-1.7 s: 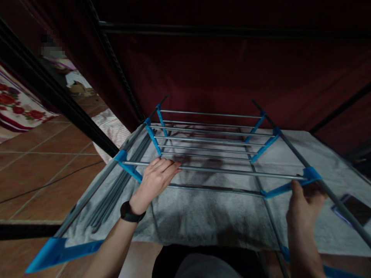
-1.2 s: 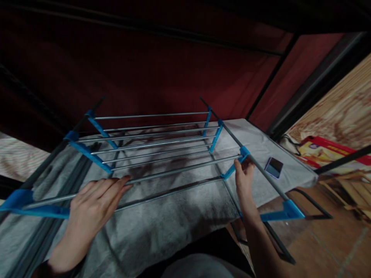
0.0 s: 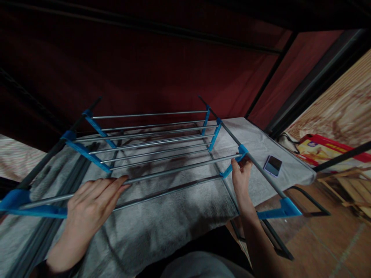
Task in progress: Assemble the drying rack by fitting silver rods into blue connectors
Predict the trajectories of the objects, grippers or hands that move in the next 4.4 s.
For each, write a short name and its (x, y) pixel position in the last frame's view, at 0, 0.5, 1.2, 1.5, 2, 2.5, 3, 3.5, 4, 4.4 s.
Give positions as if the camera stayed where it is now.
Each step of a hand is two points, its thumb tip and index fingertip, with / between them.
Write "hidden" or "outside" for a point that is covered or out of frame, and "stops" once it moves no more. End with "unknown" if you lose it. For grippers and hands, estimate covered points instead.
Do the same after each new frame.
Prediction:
silver rod: (169, 170) (166, 173) (163, 177) (164, 173) (167, 170) stops

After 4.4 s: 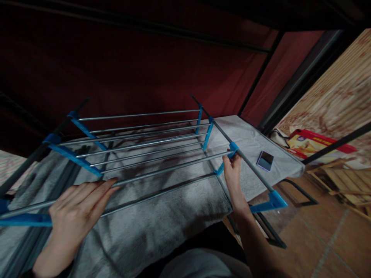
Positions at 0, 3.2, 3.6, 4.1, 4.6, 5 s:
drying rack frame with blue connectors: (157, 157) (149, 161) (157, 159) stops
left hand: (113, 190)/(117, 182) (4, 216)/(11, 214) unknown
right hand: (225, 156)/(231, 148) (231, 150)/(227, 154) (233, 150)/(228, 149) stops

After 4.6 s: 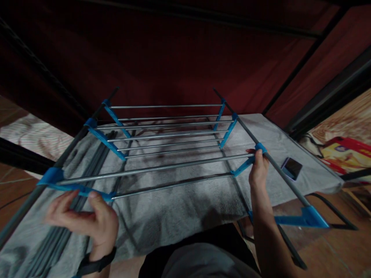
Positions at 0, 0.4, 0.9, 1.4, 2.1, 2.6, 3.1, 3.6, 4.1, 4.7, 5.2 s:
left hand: (106, 192)/(81, 182) (139, 175)/(127, 176) (137, 176)/(124, 180) (138, 176)/(125, 180) (139, 175)/(125, 179) (138, 174)/(125, 179) (134, 176)/(122, 174) (127, 175)/(109, 181) (126, 174)/(110, 181) (124, 173)/(107, 181) (124, 173)/(108, 181)
right hand: (261, 150)/(255, 150) (260, 149)/(256, 148) (261, 150)/(256, 149) (262, 149)/(257, 148) (261, 150)/(257, 148) (261, 150)/(257, 149) (261, 150)/(257, 148) (261, 150)/(258, 149) (261, 149)/(256, 149) (266, 163)/(265, 163) (249, 152)/(246, 150)

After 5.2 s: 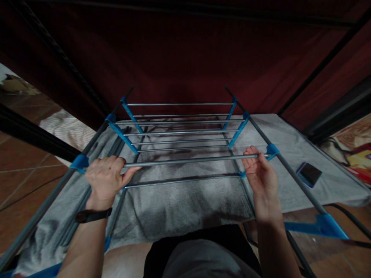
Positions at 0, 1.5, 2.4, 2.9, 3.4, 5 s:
left hand: (137, 164)/(123, 171) (139, 167)/(124, 170) (138, 229)/(146, 218) unknown
right hand: (260, 153)/(257, 150) (262, 154)/(259, 155) (259, 158)/(260, 157) (259, 157)/(259, 158) (261, 162)/(260, 157) (254, 159)/(252, 160)

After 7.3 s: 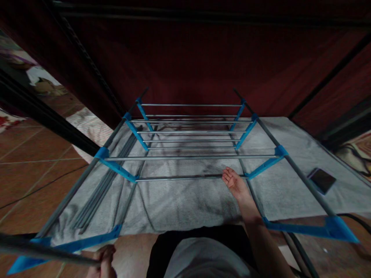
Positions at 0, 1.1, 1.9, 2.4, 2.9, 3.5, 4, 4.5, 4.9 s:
silver rod: (70, 257) (179, 204) (186, 194) (189, 191) (188, 193) (189, 192) stops
left hand: (109, 251)/(112, 251) (141, 228)/(142, 222) (162, 204)/(163, 200) (173, 198)/(177, 191) (183, 199)/(186, 193) stops
right hand: (228, 171)/(229, 169) (229, 176)/(231, 170) (237, 173)/(238, 173) (235, 178)/(236, 179) unknown

